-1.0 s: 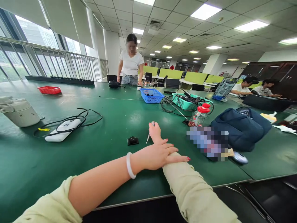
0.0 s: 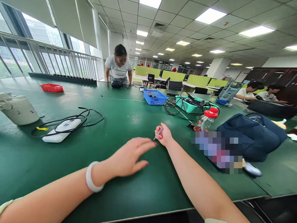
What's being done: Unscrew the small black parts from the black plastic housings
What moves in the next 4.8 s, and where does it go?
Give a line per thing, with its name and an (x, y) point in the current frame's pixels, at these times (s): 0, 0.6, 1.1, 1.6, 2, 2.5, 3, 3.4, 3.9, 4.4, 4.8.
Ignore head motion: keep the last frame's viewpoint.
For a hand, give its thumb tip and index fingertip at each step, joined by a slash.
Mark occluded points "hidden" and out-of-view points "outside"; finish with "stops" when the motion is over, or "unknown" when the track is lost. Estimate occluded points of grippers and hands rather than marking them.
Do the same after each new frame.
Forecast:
thin silver screwdriver: (158, 134) (150, 133) (150, 134) (149, 134) (150, 133) (151, 132) (147, 131) (140, 127) (143, 131) stops
left hand: (147, 164)/(155, 148) (135, 146)/(136, 142) (136, 146)/(137, 142) stops
right hand: (160, 121)/(159, 128) (151, 124)/(152, 134) (148, 125)/(150, 135) (146, 126)/(149, 136) (149, 123)/(150, 134) (152, 121)/(152, 132) (146, 120)/(148, 131) (134, 117)/(140, 125) (139, 120)/(140, 121) unknown

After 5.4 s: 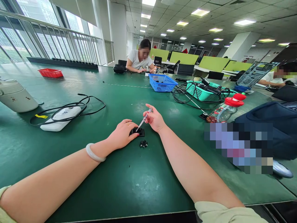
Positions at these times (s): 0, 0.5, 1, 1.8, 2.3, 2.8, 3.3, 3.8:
thin silver screwdriver: (144, 120) (140, 118) (136, 118) (137, 116) (140, 117) (144, 117) (149, 118) (145, 119)
right hand: (146, 111)/(146, 105) (138, 114)/(136, 103) (133, 113)/(128, 108) (136, 109)/(130, 104) (133, 114)/(137, 110) (140, 110)/(143, 116) (146, 107)/(149, 113) (139, 112)/(145, 116)

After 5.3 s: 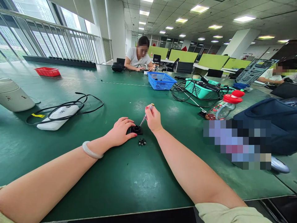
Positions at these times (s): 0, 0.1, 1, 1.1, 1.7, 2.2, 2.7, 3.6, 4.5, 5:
thin silver screwdriver: (146, 116) (147, 115) (148, 114) (154, 113) (158, 113) (158, 113) (157, 113) stops
black square plastic housing: (136, 131) (136, 131) (136, 127) (134, 122) (128, 124) (129, 124) (131, 125) (137, 137) (138, 138) (108, 141)
black plastic insert block: (136, 128) (136, 128) (137, 130) (136, 130) (136, 130) (136, 130) (136, 130) (139, 136) hidden hidden
left hand: (137, 134)/(135, 127) (137, 133)/(135, 126) (135, 127)/(137, 122) (132, 123)/(134, 116) (124, 116)/(127, 121) (126, 119)/(129, 124) (136, 130)/(135, 116) (145, 140)/(141, 137) (147, 143)/(145, 133) (145, 139)/(144, 132)
right hand: (145, 106)/(147, 112) (146, 105)/(148, 111) (150, 102)/(151, 109) (160, 102)/(159, 110) (165, 105)/(163, 110) (164, 105)/(162, 110) (163, 105)/(162, 110) (161, 105)/(160, 109) (160, 103)/(159, 110) (159, 102)/(159, 110)

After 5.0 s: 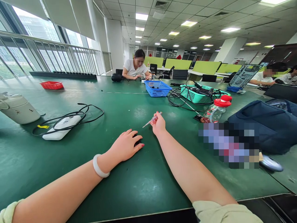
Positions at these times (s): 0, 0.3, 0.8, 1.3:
black square plastic housing: (109, 148) (93, 150) (64, 154) (39, 161)
left hand: (143, 144)/(143, 138) (138, 147)/(136, 141) (69, 155)/(73, 147) (85, 153)/(89, 144)

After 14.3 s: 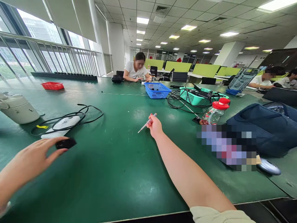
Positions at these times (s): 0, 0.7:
black square plastic housing: (66, 144) (138, 138)
left hand: (73, 147)/(74, 140) (137, 139)/(140, 135)

